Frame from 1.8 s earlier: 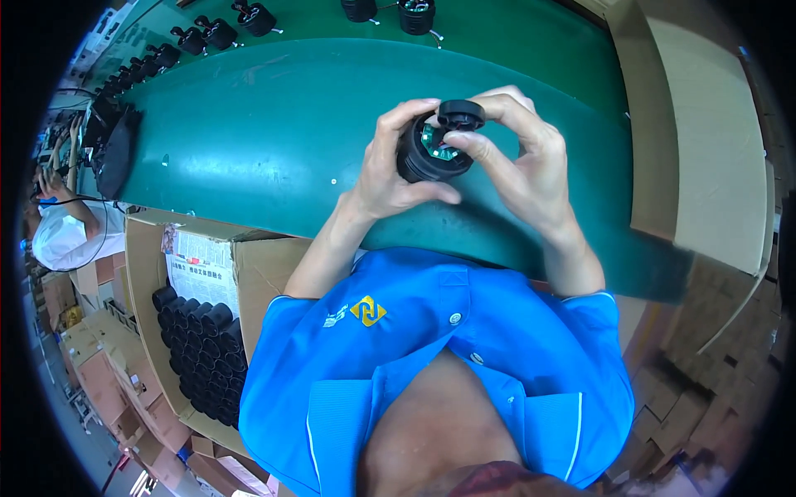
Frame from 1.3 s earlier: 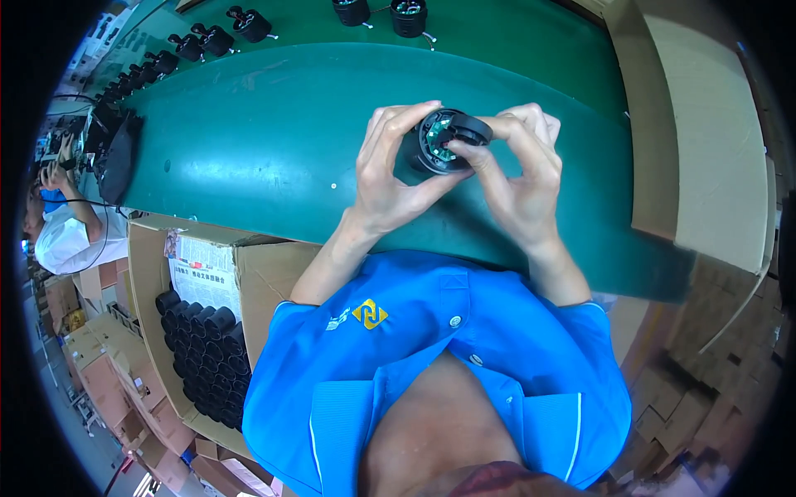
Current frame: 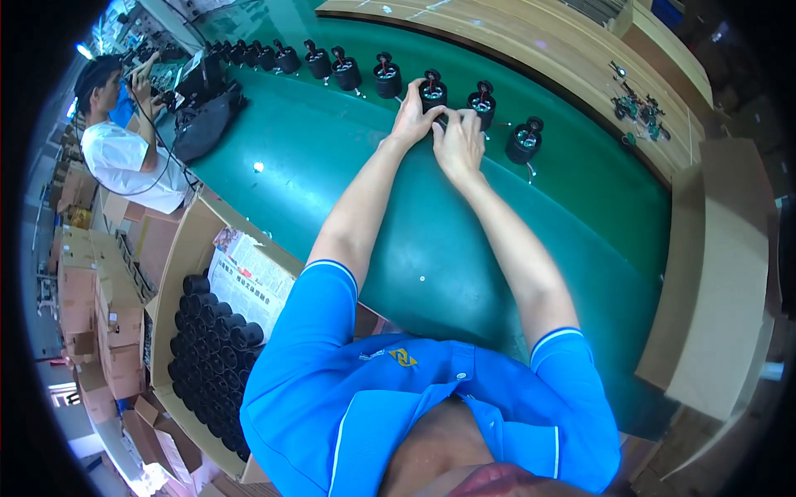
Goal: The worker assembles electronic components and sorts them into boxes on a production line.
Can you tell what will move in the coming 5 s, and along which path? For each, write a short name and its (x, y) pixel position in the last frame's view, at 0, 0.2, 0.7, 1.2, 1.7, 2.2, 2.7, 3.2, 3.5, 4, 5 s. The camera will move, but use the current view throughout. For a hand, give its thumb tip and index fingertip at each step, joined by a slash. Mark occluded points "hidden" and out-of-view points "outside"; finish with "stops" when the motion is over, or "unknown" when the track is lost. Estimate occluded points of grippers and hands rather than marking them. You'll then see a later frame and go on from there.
black cylindrical assembly with circuit board and cap: (433, 96) (392, 88) stops
large open cardboard box: (224, 329) (224, 329) (224, 329) (249, 345) (256, 345) (254, 345) (245, 340) stops
bunch of black plastic cups: hidden hidden hidden hidden hidden (188, 306) (203, 306) (211, 309) (169, 272) (338, 135) (349, 122)
bunch of black plastic cups: hidden hidden hidden hidden hidden (213, 331) (219, 330) (227, 331) (207, 323) (280, 165) (312, 152)
left hand: (443, 112)/(423, 83) (418, 117)/(395, 86) (218, 368)/(200, 357) (248, 421)/(259, 416) (244, 419)/(259, 419) (268, 420)/(265, 417) (227, 334)/(225, 323) (231, 334)/(232, 330) (211, 332)/(211, 323) (279, 165)/(281, 158) (237, 389)/(231, 381)
right hand: (443, 123)/(450, 115) (439, 143)/(430, 121) outside (272, 479)/(296, 478) (307, 277)/(281, 279) (213, 295)/(201, 297) (209, 296)/(209, 298) (211, 306)/(215, 303) (183, 271)/(178, 269) (350, 127)/(354, 130) (245, 323)/(232, 329)

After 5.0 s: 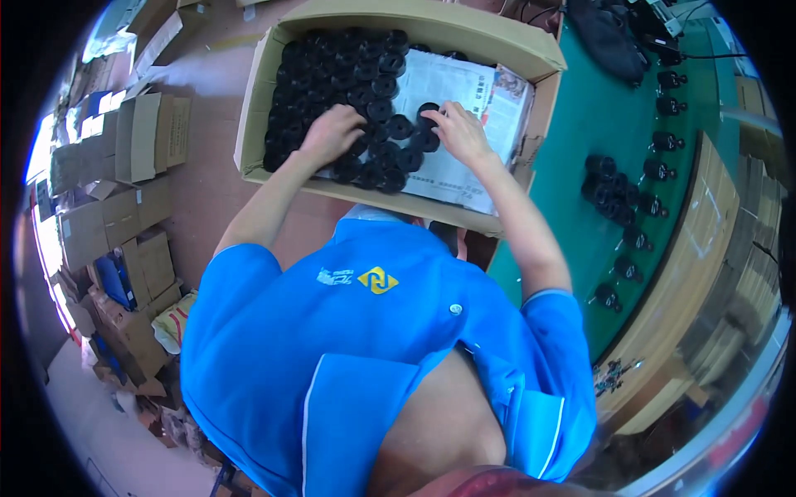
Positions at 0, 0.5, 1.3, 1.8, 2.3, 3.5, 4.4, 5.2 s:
bunch of black plastic cups: (420, 128) (418, 132) (544, 184) (595, 230) (594, 234) (606, 237) stops
bunch of black plastic cups: hidden (393, 166) (395, 162) (543, 154) (573, 142) stops
bunch of black plastic cups: hidden hidden hidden hidden hidden (379, 48) (583, 220) (578, 220)
bunch of black plastic cups: hidden hidden hidden hidden hidden (364, 83) (568, 199) (557, 184)
left hand: (358, 133)/(364, 123) (403, 170)/(407, 163) (389, 167)/(394, 163) (527, 158)/(540, 152) (565, 143)/(561, 140) (361, 93)/(370, 89) (563, 203)/(567, 203) (550, 185)/(555, 187)
right hand: (440, 129)/(428, 115) (421, 137)/(414, 129) (542, 205)/(548, 193) (602, 240)/(605, 235) (601, 242)/(606, 235) (385, 52)/(386, 51) (579, 225)/(585, 220) (576, 231)/(584, 225)

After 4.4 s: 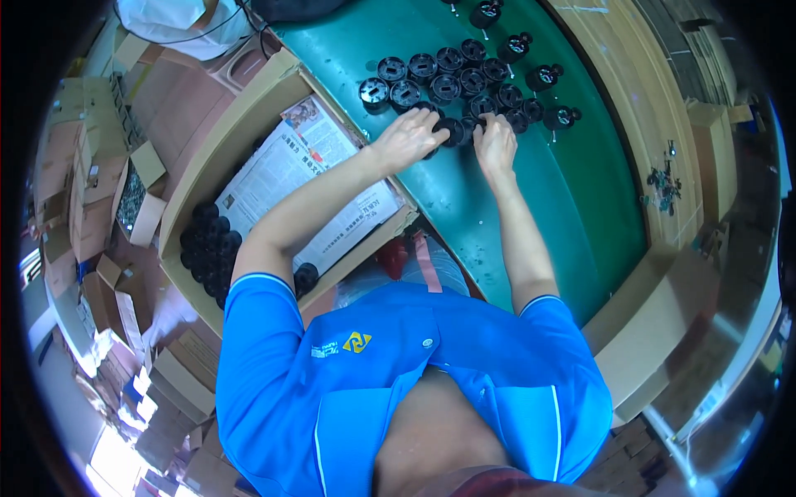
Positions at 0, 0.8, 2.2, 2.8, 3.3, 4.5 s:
bunch of black plastic cups: (434, 129) (413, 131) hidden hidden hidden hidden
bunch of black plastic cups: hidden hidden (274, 250) (272, 240) (419, 165) (392, 120)
bunch of black plastic cups: hidden hidden (298, 279) (298, 276) (293, 264) (327, 74)
left hand: (434, 138)/(438, 133) (409, 140)/(415, 135) (299, 287)/(301, 269) (296, 289)/(303, 280) (292, 272)/(297, 263) (310, 84)/(319, 73)
right hand: (481, 130)/(481, 119) (483, 136)/(483, 124) (273, 242)/(270, 242) (276, 242)/(274, 240) (439, 177)/(436, 163) (399, 121)/(394, 116)

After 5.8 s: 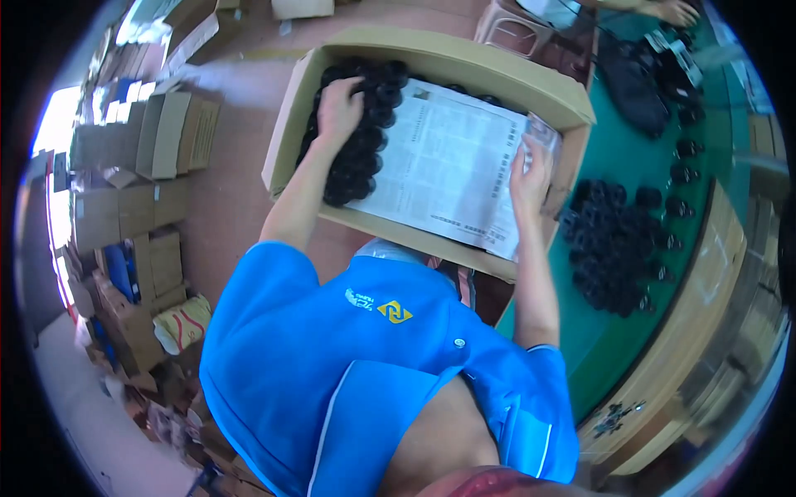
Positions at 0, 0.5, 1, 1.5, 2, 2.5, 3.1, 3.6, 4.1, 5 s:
bunch of black plastic cups: (388, 82) (381, 84) (410, 86) (584, 338) (592, 322) (589, 324) hidden hidden (597, 325) (597, 325)
bunch of black plastic cups: hidden (362, 114) (379, 107) (584, 114) (633, 186) (640, 189) hidden hidden hidden hidden
bunch of black plastic cups: hidden hidden hidden hidden hidden hidden (395, 142) (392, 140) (369, 153) (451, 160)
bunch of black plastic cups: hidden hidden hidden hidden hidden hidden (349, 183) (352, 182) (353, 185) (376, 180)
left hand: (361, 96)/(364, 82) (362, 131)/(380, 118) (365, 117)/(376, 116) (557, 95)/(574, 102) (627, 170)/(633, 177) (611, 158)/(628, 152) (340, 168)/(349, 156) (352, 189)/(365, 179) (356, 194)/(359, 189) (360, 184)/(371, 177)
right hand: (521, 154)/(522, 142) (391, 83)/(388, 82) (419, 90)/(414, 85) (573, 349)/(581, 344) (590, 328)/(596, 323) (588, 326)/(600, 323) (424, 154)/(415, 143) (398, 147)/(398, 143) (377, 162)/(375, 158) (449, 174)/(449, 167)

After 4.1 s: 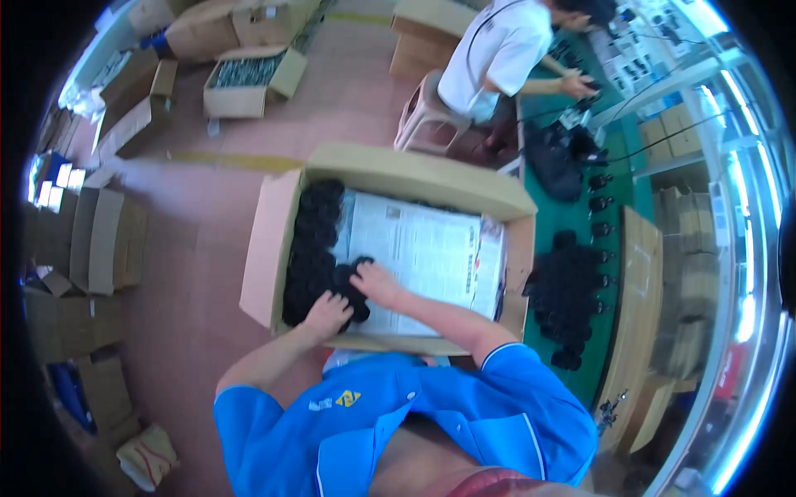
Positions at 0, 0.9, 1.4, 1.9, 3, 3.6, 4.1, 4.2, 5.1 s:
bunch of black plastic cups: (356, 277) (446, 274) (545, 358) (561, 355) hidden hidden hidden hidden hidden
bunch of black plastic cups: (341, 308) (374, 302) (540, 347) (528, 322) hidden hidden hidden hidden hidden
bunch of black plastic cups: hidden hidden hidden hidden (318, 202) (323, 204) (514, 307) (522, 356) (537, 349)
bunch of black plastic cups: hidden hidden hidden hidden (314, 235) (317, 236) (332, 205) (378, 208) (585, 257)
left hand: (345, 316)/(347, 312) (360, 308)/(370, 300) (533, 341)/(538, 342) (522, 326)/(522, 323) (316, 247)/(321, 236) (320, 243)/(317, 242) (319, 200)/(327, 201) (364, 202)/(374, 202) (581, 260)/(583, 258)
right hand: (361, 283)/(359, 280) (441, 285)/(441, 278) (539, 363)/(541, 358) (549, 357)/(558, 351) (328, 204)/(321, 200) (332, 205)/(332, 204) (515, 327)/(520, 315) (525, 373)/(531, 364) (537, 354)/(543, 348)

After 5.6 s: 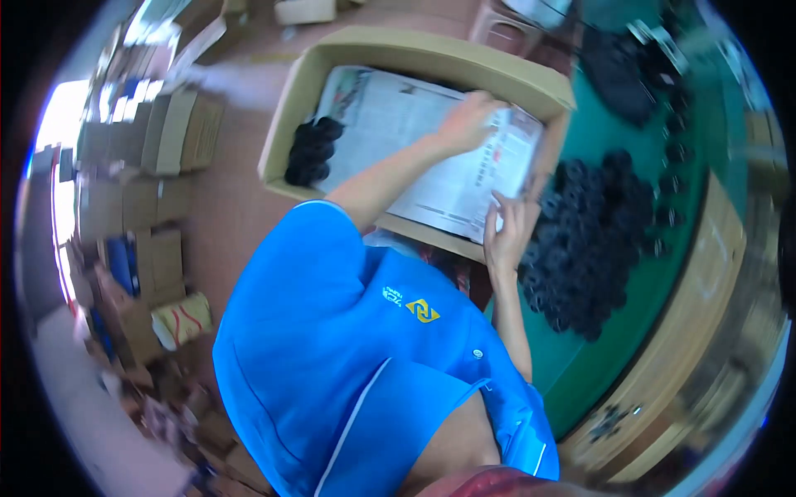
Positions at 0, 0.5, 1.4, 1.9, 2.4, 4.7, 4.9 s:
newspaper sheet: (423, 152) (423, 152) (423, 152) (423, 152) (430, 151) (395, 423) (395, 423)
bunch of black plastic cups: (318, 134) (313, 148) (553, 195) (627, 231) hidden hidden hidden
bunch of black plastic cups: (305, 166) (309, 175) (400, 145) (602, 192) hidden hidden hidden
left hand: (493, 130)/(503, 109) (311, 183)/(308, 166) (383, 148)/(388, 137) (594, 195)/(597, 186) (373, 128)/(339, 119) (453, 349)/(465, 344) (461, 298)/(477, 293)
right hand: (494, 212)/(495, 196) (323, 147)/(320, 145) (548, 217)/(554, 204) (635, 239)/(633, 237) (487, 187)/(517, 178) (369, 430)/(368, 423) (399, 391)/(404, 391)

